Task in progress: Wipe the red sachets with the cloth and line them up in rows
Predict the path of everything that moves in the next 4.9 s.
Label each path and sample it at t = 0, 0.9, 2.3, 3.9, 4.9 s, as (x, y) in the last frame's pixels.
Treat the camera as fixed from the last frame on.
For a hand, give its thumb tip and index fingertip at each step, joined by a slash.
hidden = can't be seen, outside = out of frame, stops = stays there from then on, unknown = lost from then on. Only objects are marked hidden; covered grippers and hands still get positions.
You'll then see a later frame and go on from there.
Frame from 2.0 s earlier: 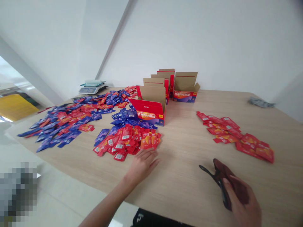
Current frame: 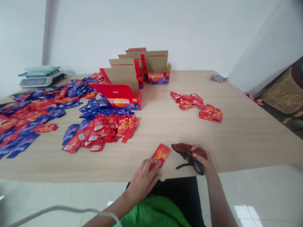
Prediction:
dark brown cloth: (190, 156) (171, 133) (171, 134) (191, 148) (181, 158)
red sachet: (160, 156) (162, 155) (162, 155) (118, 131) hidden
left hand: (158, 175)/(161, 163) (153, 181)/(159, 174) (154, 182)/(159, 173) (118, 134)/(121, 129) (194, 122)/(196, 117)
right hand: (192, 153)/(192, 151) (170, 136)/(170, 131) (171, 138)/(171, 134) (188, 148)/(194, 146) (183, 164)/(182, 161)

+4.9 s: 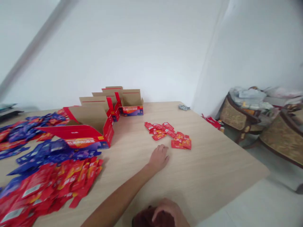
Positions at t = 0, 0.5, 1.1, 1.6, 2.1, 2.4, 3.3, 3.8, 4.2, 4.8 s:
dark brown cloth: (151, 218) (153, 218) (155, 218) (163, 218) (129, 205) (128, 204) (139, 173) (132, 192) (137, 177) (152, 164)
red sachet: (177, 144) (178, 145) (165, 162) (136, 206) (130, 225) (141, 188) (137, 205) (135, 216) (137, 209) (137, 204)
left hand: (168, 156)/(168, 150) (178, 152)/(177, 146) (165, 174)/(163, 169) outside outside outside outside outside outside outside

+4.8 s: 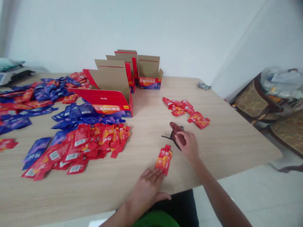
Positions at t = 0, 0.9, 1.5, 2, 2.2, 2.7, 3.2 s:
dark brown cloth: (178, 134) (197, 151) (196, 150) (168, 151) (154, 160) (163, 144) (162, 137)
red sachet: (164, 160) (166, 149) (161, 160) (160, 163) (163, 149) (160, 164) (161, 160)
left hand: (171, 196)/(165, 176) (160, 158)/(162, 143) (164, 183)/(164, 169) (166, 200)/(163, 179) (166, 202)/(162, 180) (165, 200)/(163, 179) (164, 200)/(163, 179)
right hand: (177, 137)/(177, 134) (195, 152)/(198, 148) (196, 151)/(199, 148) (170, 158)/(170, 152) (157, 164)/(154, 161) (164, 152)/(163, 147) (164, 141)/(162, 138)

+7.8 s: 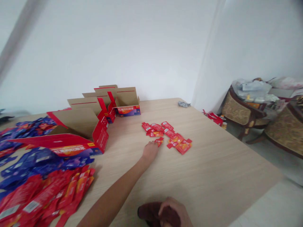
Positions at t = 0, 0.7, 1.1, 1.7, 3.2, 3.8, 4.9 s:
dark brown cloth: (156, 214) outside (171, 224) (163, 204) (118, 194) outside (136, 186)
red sachet: (159, 142) outside outside outside outside outside outside
left hand: (158, 147)/(158, 146) outside outside outside outside outside outside
right hand: (160, 224)/(160, 218) (173, 225)/(174, 219) (172, 219)/(174, 212) (164, 200)/(166, 195) (118, 201)/(116, 197) outside (132, 193)/(136, 186)

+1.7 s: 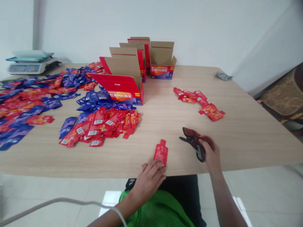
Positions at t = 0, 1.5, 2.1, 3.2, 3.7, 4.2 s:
dark brown cloth: (197, 142) (164, 128) (156, 144) (179, 126) (183, 137) (187, 147)
red sachet: (160, 155) (160, 157) (160, 162) (160, 158) hidden hidden
left hand: (164, 177)/(165, 170) (158, 178)/(162, 173) (158, 178)/(163, 174) (163, 182)/(163, 172) unknown
right hand: (199, 139)/(199, 138) (164, 132)/(163, 130) (158, 148)/(156, 145) (176, 130)/(178, 127) unknown

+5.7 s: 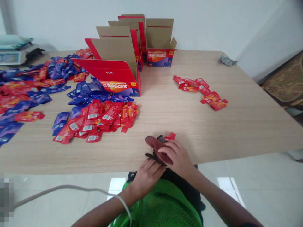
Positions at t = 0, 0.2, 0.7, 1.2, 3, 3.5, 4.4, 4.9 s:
dark brown cloth: (158, 149) (163, 139) (155, 155) (176, 122) hidden hidden (190, 145) (182, 137)
red sachet: (169, 138) (164, 155) (168, 142) (167, 148) (96, 136) (91, 116) hidden hidden
left hand: (163, 171)/(167, 166) (162, 170)/(167, 165) (161, 170)/(165, 168) (161, 169)/(166, 165) (93, 147)/(95, 138) (96, 124)/(103, 119) (195, 109)/(192, 110) (209, 104)/(209, 99)
right hand: (164, 153)/(163, 150) (165, 144)/(163, 142) (162, 156)/(159, 154) (175, 128)/(174, 124) unknown

